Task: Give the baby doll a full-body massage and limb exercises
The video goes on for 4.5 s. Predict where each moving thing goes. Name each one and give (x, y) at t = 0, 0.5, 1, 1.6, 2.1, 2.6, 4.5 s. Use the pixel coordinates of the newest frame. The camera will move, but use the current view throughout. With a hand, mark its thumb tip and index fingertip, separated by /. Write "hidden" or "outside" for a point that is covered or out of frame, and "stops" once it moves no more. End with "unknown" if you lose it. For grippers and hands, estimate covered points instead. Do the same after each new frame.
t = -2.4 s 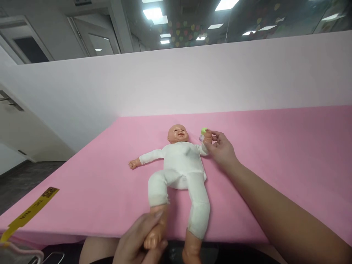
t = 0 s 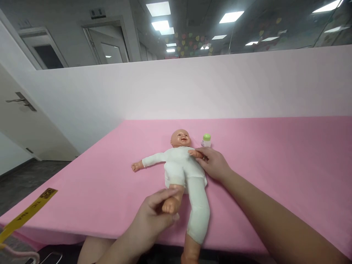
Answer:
right hand: (198, 158)/(195, 152) (221, 149)/(229, 144) (210, 147)/(216, 138) (193, 160)/(188, 158) (221, 150)/(228, 145) (212, 147)/(216, 140) (207, 150)/(208, 142)

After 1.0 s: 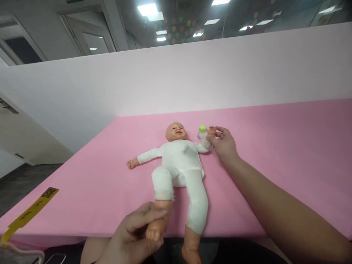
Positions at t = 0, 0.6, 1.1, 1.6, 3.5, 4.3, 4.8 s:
left hand: (160, 237)/(163, 213) (174, 195)/(176, 176) unknown
right hand: (206, 138)/(212, 129) (190, 153)/(185, 152) (218, 141)/(225, 135) (209, 138)/(212, 131) (203, 141)/(204, 133) (192, 150)/(186, 147) unknown

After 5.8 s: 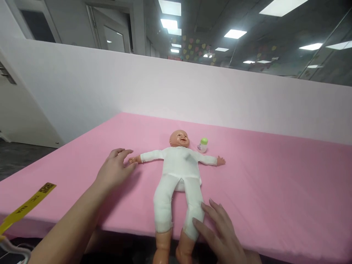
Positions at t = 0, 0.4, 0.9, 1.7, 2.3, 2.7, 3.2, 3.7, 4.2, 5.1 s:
left hand: (135, 162)/(132, 153) (136, 165)/(131, 163) (142, 153)/(138, 153) (179, 156)/(186, 152) (163, 143)/(162, 143) (157, 146)/(156, 144) (172, 156)/(181, 147) (171, 150)/(173, 145) (161, 142)/(159, 143) (177, 156)/(180, 147)
right hand: (191, 255)/(193, 222) outside/(177, 232) (214, 244)/(211, 214) (190, 178)/(187, 164) (207, 217)/(202, 199) (203, 243)/(196, 224) (200, 194)/(198, 179) (199, 196)/(199, 184) (207, 245)/(204, 228) (196, 179)/(197, 170)

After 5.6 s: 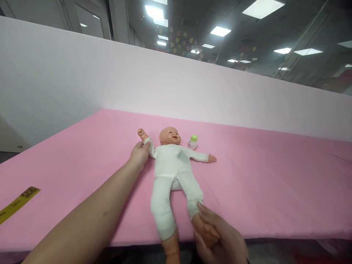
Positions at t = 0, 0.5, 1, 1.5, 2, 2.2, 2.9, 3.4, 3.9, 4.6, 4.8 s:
right hand: (202, 229)/(200, 214) (200, 220)/(199, 207) (187, 175)/(188, 168) (199, 201)/(199, 192) (197, 229)/(197, 221) (196, 224)/(197, 216) (183, 167)/(186, 163) (195, 203)/(196, 197) (202, 245)/(204, 234) (183, 171)/(186, 167) (182, 170)/(186, 167)

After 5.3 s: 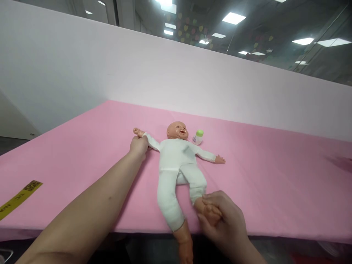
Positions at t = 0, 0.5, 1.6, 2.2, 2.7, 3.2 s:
left hand: (147, 136)/(147, 137) (154, 136)/(152, 133) (147, 136)/(143, 132) (165, 142)/(160, 128) (184, 158)/(176, 141) (182, 157)/(171, 140)
right hand: (202, 210)/(203, 203) (201, 213)/(201, 206) (201, 209)/(202, 205) (203, 232)/(204, 222) (208, 185)/(209, 175) (187, 148)/(185, 150)

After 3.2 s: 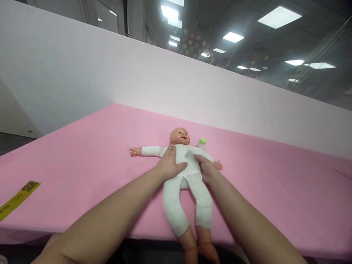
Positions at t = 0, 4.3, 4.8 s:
baby doll in white suit: (182, 162) (178, 150) (180, 149)
left hand: (187, 163)/(176, 146) (174, 151)/(168, 145) (171, 162)/(168, 153)
right hand: (193, 155)/(190, 157) (177, 176)/(168, 172) (176, 177)/(174, 180)

